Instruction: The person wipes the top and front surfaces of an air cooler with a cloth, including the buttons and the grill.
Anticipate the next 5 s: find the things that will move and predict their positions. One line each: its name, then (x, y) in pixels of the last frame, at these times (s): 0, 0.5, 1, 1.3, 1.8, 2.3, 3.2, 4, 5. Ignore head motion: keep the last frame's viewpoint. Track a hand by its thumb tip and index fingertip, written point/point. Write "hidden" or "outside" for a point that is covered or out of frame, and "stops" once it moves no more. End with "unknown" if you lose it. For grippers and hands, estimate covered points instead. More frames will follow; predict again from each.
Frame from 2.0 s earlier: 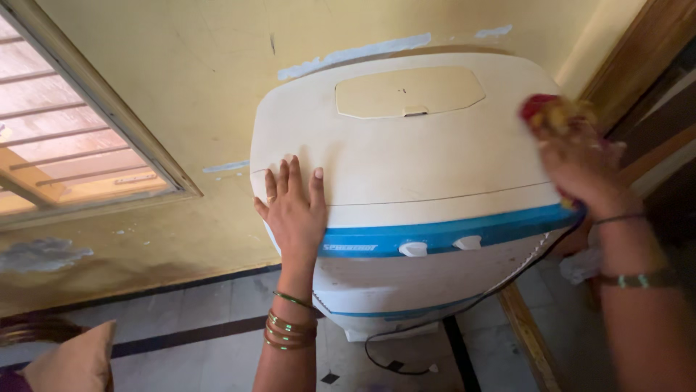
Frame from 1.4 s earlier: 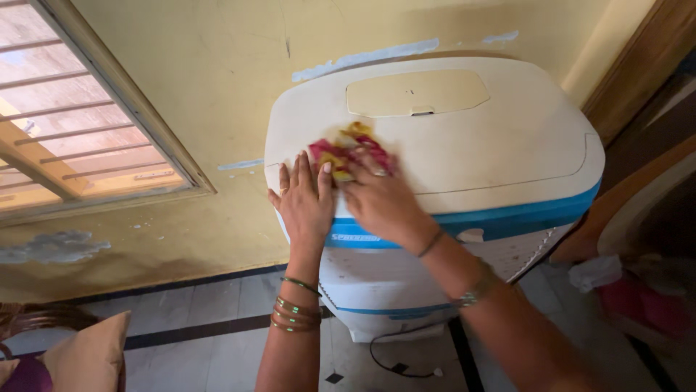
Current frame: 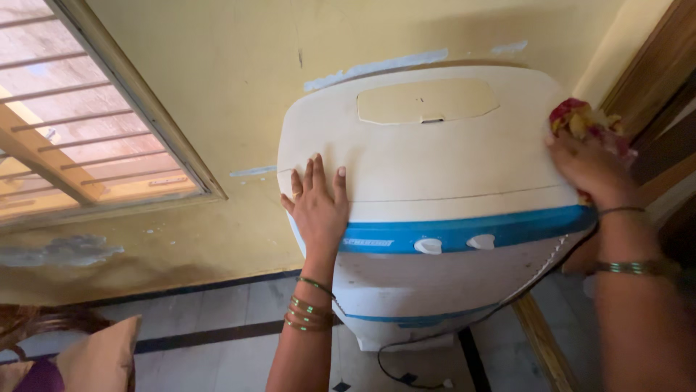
red and yellow cloth: (587, 128) (362, 153) (575, 124) (355, 142) (574, 122) (391, 132) (479, 133) (581, 139) (529, 72)
left hand: (342, 172)/(316, 156) (340, 171)/(315, 156) (341, 171)/(316, 156) (340, 169)/(316, 153) (341, 170)/(315, 156) (341, 169)/(310, 150) (338, 170)/(310, 152) (338, 172)/(314, 153) (323, 180)/(298, 166)
right hand: (552, 141)/(559, 131) (357, 193)/(346, 172) (543, 143)/(533, 117) (342, 175)/(333, 147) (553, 139)/(538, 116) (380, 162)/(372, 124) (459, 154)/(455, 113) (556, 169)/(558, 147) (523, 94)/(518, 81)

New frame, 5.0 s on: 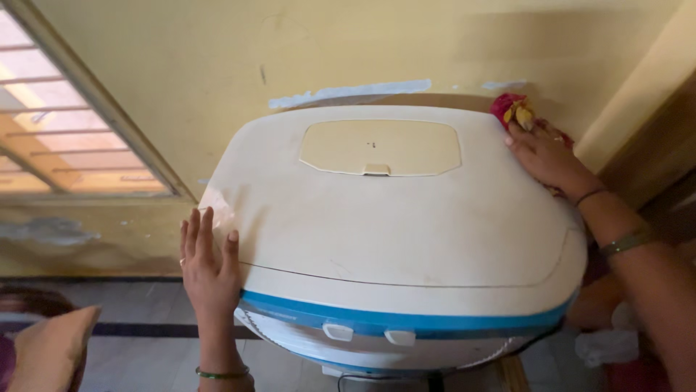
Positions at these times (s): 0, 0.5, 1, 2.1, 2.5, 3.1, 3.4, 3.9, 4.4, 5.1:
red and yellow cloth: (522, 118) (463, 116) (300, 113) (184, 226) (213, 228) (229, 286) (215, 255) (204, 241) (234, 251) (205, 245)
left hand: (233, 232)/(209, 210) (238, 233)/(223, 206) (263, 243)/(249, 209) (186, 259)/(171, 239) (234, 252)/(185, 221) (243, 314)/(229, 289) (207, 262)/(199, 243) (202, 253)/(186, 226) (231, 259)/(213, 234) (223, 265)/(207, 251)
right hand: (510, 143)/(510, 125) (422, 102)/(434, 99) (263, 117)/(283, 119) (173, 253)/(164, 244) (345, 257)/(344, 213) (354, 263)/(361, 229) (351, 262)/(361, 228) (361, 260)/(368, 228) stops

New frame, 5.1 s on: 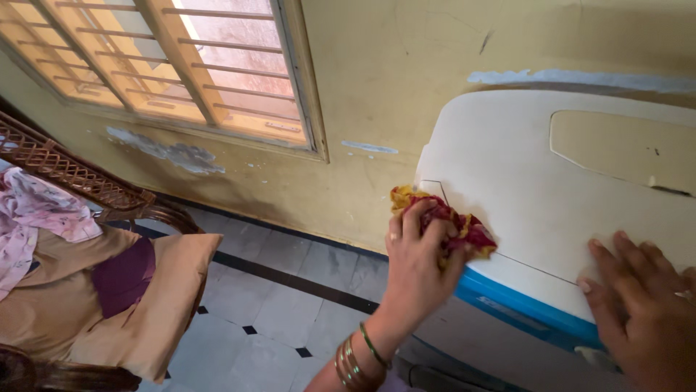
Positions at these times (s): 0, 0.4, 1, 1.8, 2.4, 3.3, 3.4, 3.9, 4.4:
red and yellow cloth: (446, 223) (442, 180) (449, 192) (442, 178) (457, 186) (459, 206) (455, 199) (449, 174) (445, 184)
left hand: (462, 250)/(451, 231) (449, 190)/(451, 182) (451, 200)/(449, 194) (447, 175)/(445, 175) (455, 184)/(457, 186) (462, 212)/(463, 215) (459, 196)/(458, 197) (446, 187)/(442, 180) (441, 191)/(441, 179)

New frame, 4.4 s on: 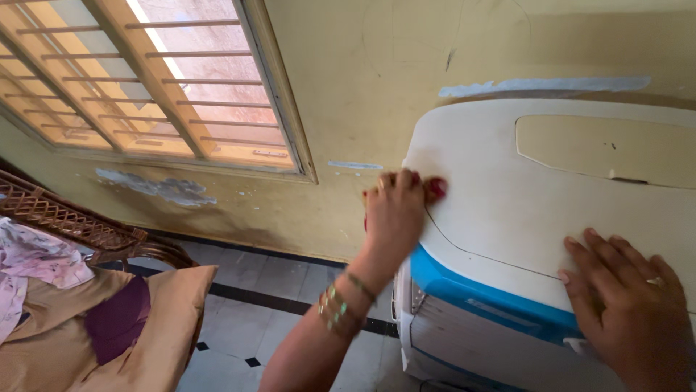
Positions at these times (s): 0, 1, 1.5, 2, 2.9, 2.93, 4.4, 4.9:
red and yellow cloth: (419, 191) (426, 194) (480, 213) outside outside (692, 339) outside (577, 132)
left hand: (415, 198)/(415, 186) (434, 195)/(431, 188) (520, 220)/(504, 215) outside outside (687, 379)/outside outside (582, 139)/(575, 133)
right hand: (567, 279)/(577, 245) (571, 281)/(588, 251) outside outside outside outside outside outside

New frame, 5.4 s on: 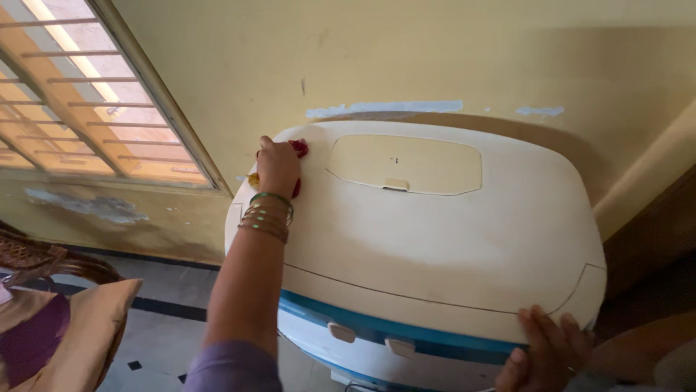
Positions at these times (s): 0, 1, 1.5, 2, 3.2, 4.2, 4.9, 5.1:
red and yellow cloth: (283, 163) (532, 163) (543, 243) (431, 297) (392, 323) (519, 336) (292, 314) (249, 303)
left hand: (288, 154)/(283, 154) (571, 178)/(567, 176) (595, 290)/(594, 287) (445, 342)/(474, 325) (429, 362)/(431, 329) (565, 380)/(557, 347) (315, 339)/(326, 309) (269, 321)/(278, 292)
right hand: (517, 361)/(522, 332) (507, 355)/(513, 322) (529, 371)/(554, 346) (477, 359)/(502, 330) (466, 351)/(466, 338) (573, 362)/(589, 341) (343, 344)/(339, 313) (285, 318)/(289, 294)

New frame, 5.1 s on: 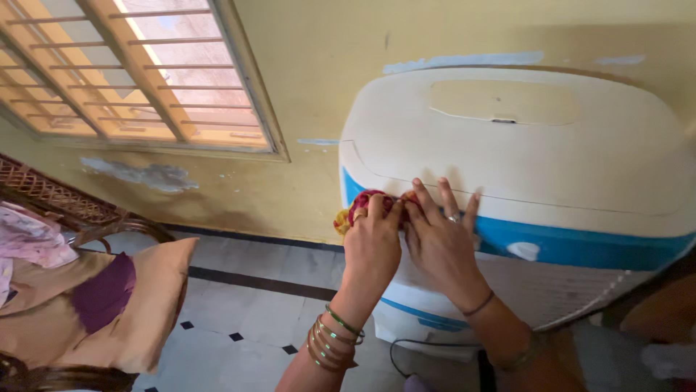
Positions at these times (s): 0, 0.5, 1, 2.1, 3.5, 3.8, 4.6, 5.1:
red and yellow cloth: (372, 210) (324, 184) (334, 200) (617, 276) (454, 207) (406, 204) (453, 247) (471, 257)
left hand: (392, 226)/(399, 201) (343, 189)/(347, 170) (360, 205)/(361, 183) (677, 293)/(660, 278) (382, 158)/(370, 132) (373, 155)/(373, 136) (377, 154)/(361, 130) (378, 154)/(362, 131)
right hand: (406, 223)/(408, 204) (350, 194)/(351, 168) (373, 211)/(368, 180) (691, 257)/outside (406, 227)/(407, 195) (379, 223)/(361, 197) (453, 272)/(446, 249) (476, 268)/(469, 242)

